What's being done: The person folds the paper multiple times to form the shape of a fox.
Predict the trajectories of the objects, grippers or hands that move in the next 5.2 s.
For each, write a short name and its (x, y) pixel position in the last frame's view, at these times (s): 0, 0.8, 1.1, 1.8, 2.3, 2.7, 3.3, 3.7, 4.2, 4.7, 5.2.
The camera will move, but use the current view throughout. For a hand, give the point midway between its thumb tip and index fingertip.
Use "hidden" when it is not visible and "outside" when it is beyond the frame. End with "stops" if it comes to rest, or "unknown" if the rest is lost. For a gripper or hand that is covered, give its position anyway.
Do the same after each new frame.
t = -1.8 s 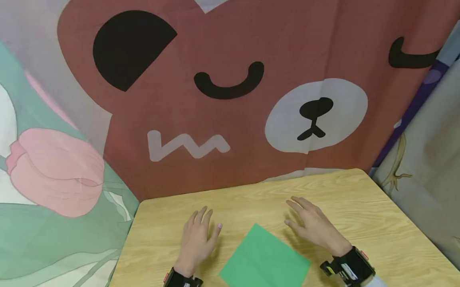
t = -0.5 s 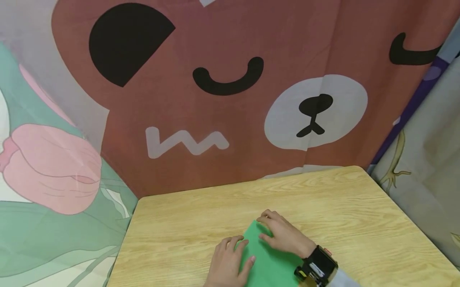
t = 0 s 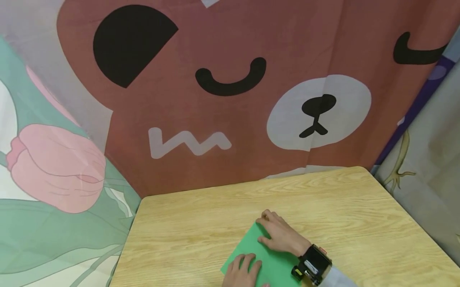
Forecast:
green origami paper: (267, 261) (267, 261) (267, 261) (262, 254) (262, 252) (261, 251) (258, 248) (257, 247) (256, 243) stops
left hand: (268, 274) (267, 285) (266, 285) (265, 281) (269, 283) (268, 278) (265, 272) (263, 267) (262, 264) (259, 269) (258, 269)
right hand: (259, 231) (259, 231) (259, 231) (258, 222) (260, 220) (261, 226) (262, 232) (263, 240) (265, 246) (267, 255) (267, 260)

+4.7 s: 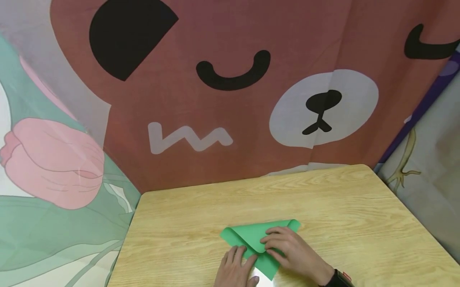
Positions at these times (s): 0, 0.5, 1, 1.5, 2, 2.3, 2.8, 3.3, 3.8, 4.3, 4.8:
right hand: (267, 253) (267, 258) (271, 267) (275, 270) (274, 271) (273, 271) (271, 272) stops

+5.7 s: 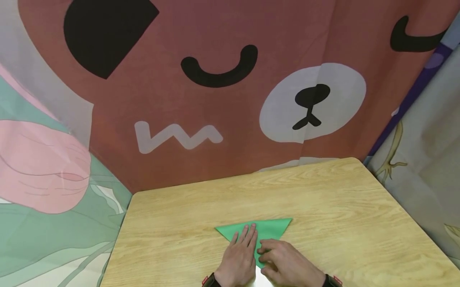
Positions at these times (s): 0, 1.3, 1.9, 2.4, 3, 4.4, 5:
left hand: (258, 244) (256, 239) (250, 237) (249, 238) (241, 238) (219, 240) (253, 245)

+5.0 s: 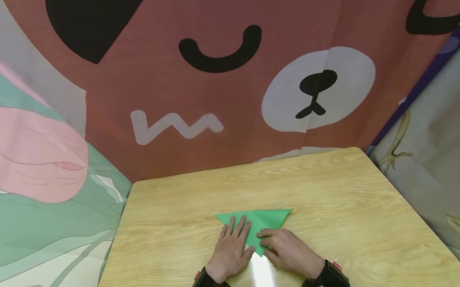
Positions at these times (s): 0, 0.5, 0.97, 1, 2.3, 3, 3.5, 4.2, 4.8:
right hand: (263, 251) (262, 253) (261, 251) (261, 251) (255, 226) (262, 224) (265, 223) (269, 223) (275, 222)

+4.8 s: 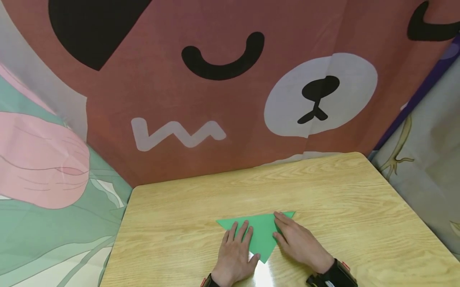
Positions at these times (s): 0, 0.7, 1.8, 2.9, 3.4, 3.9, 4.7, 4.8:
left hand: (258, 242) (258, 242) (258, 242) (258, 242) (258, 242) (258, 243) (258, 230) (257, 223)
right hand: (277, 227) (280, 227) (288, 225) (264, 221) (263, 221) (260, 219) stops

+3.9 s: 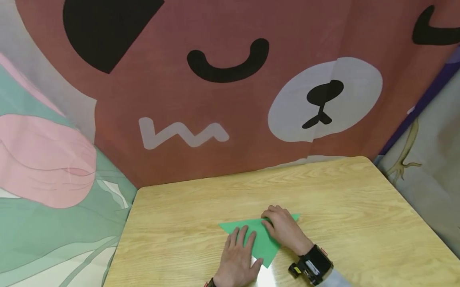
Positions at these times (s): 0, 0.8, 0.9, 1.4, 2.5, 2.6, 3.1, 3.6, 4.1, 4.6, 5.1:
green origami paper: (261, 235) (263, 233) (263, 233) (262, 228) (259, 234) (259, 235) (259, 234) (255, 233) (255, 233) (254, 229) (256, 228)
left hand: (261, 246) (260, 233) (259, 226) (259, 224) (253, 228) (253, 228) (252, 229) (248, 228) (244, 227) (238, 225) (236, 224)

